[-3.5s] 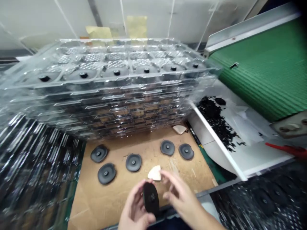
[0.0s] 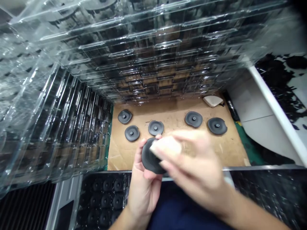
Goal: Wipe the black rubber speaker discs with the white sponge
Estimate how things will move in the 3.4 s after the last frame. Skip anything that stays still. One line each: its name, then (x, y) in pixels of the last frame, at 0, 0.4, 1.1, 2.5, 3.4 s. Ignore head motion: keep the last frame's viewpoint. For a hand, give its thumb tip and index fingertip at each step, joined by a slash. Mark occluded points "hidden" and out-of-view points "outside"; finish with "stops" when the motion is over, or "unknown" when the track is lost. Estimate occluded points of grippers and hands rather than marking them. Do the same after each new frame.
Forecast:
black rubber speaker disc: (154, 155) (149, 153) (167, 160) hidden (164, 158)
white wedge sponge: (166, 148) (174, 164) (177, 151) (204, 145) (180, 138)
left hand: (156, 163)/(143, 142) (145, 161)/(138, 139) (160, 158)/(160, 139) unknown
right hand: (171, 157)/(159, 146) (180, 168)/(168, 158) (184, 157)/(174, 148) (186, 173)/(171, 180) (182, 141)/(177, 134)

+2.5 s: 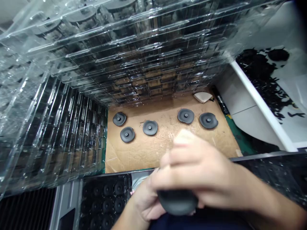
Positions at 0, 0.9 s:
white wedge sponge: (184, 137) (174, 135)
right hand: (169, 163)/(157, 172) (175, 138)/(171, 132)

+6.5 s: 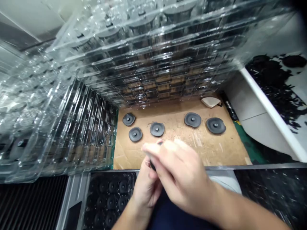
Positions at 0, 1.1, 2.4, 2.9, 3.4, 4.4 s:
black rubber speaker disc: (153, 162) hidden (164, 159) (168, 160) (173, 163) (164, 150)
white wedge sponge: hidden hidden (175, 177) (173, 153) (172, 135) (180, 147)
right hand: (163, 162)/(149, 151) (194, 166)/(173, 167) (172, 171)/(157, 166) (189, 164)/(172, 158) (180, 141)/(167, 138) (182, 146)/(173, 143)

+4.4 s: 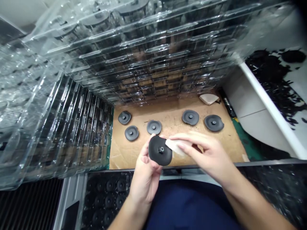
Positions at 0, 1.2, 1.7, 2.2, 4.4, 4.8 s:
black rubber speaker disc: (160, 150) (154, 161) (165, 178) (177, 197) (163, 185) (153, 172)
white wedge sponge: (177, 147) (155, 183) (160, 164) (164, 148) hidden (170, 144)
left hand: (160, 160)/(154, 137) (157, 176)/(151, 146) unknown
right hand: (179, 146)/(170, 142) (159, 180)/(143, 174) (177, 175)/(161, 168) (175, 153)/(160, 154) (168, 162)/(150, 159) (174, 142)/(169, 138)

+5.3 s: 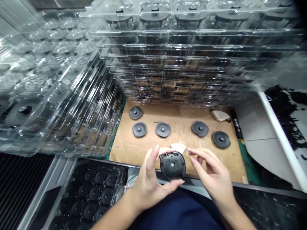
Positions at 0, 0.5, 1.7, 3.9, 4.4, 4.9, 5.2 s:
black rubber speaker disc: (173, 165) (171, 187) (164, 164) (49, 81) stops
left hand: (177, 181)/(156, 146) (180, 213)/(163, 149) (166, 169)/(165, 165) outside unknown
right hand: (191, 159)/(186, 152) (182, 198)/(172, 188) (194, 175)/(176, 158) unknown

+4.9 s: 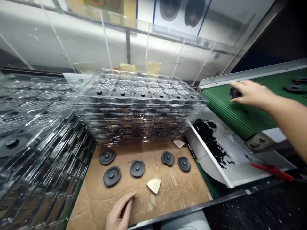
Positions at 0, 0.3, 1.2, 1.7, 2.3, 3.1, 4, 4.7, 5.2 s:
white wedge sponge: (154, 186) (154, 186) (155, 186) (150, 191) (154, 186) (162, 173) (159, 198) (158, 190) (159, 188)
black rubber speaker disc: (236, 93) (193, 156) (141, 178) (140, 177) (144, 177) (152, 179) (151, 181) (153, 185) (154, 183)
left hand: (133, 202)/(136, 195) (148, 197)/(148, 185) (130, 186)/(133, 174) (139, 186)/(129, 173) (142, 189)/(133, 173) (142, 192)/(140, 173) (152, 198)/(136, 177) (154, 199)/(141, 177) (154, 198)/(139, 176)
right hand: (224, 88)/(225, 83) (198, 164)/(186, 139) (155, 194)/(154, 186) (153, 197)/(146, 185) (155, 193)/(145, 188) (165, 187)/(156, 182) (160, 203)/(152, 194) (159, 194)/(150, 186) (162, 199)/(153, 191)

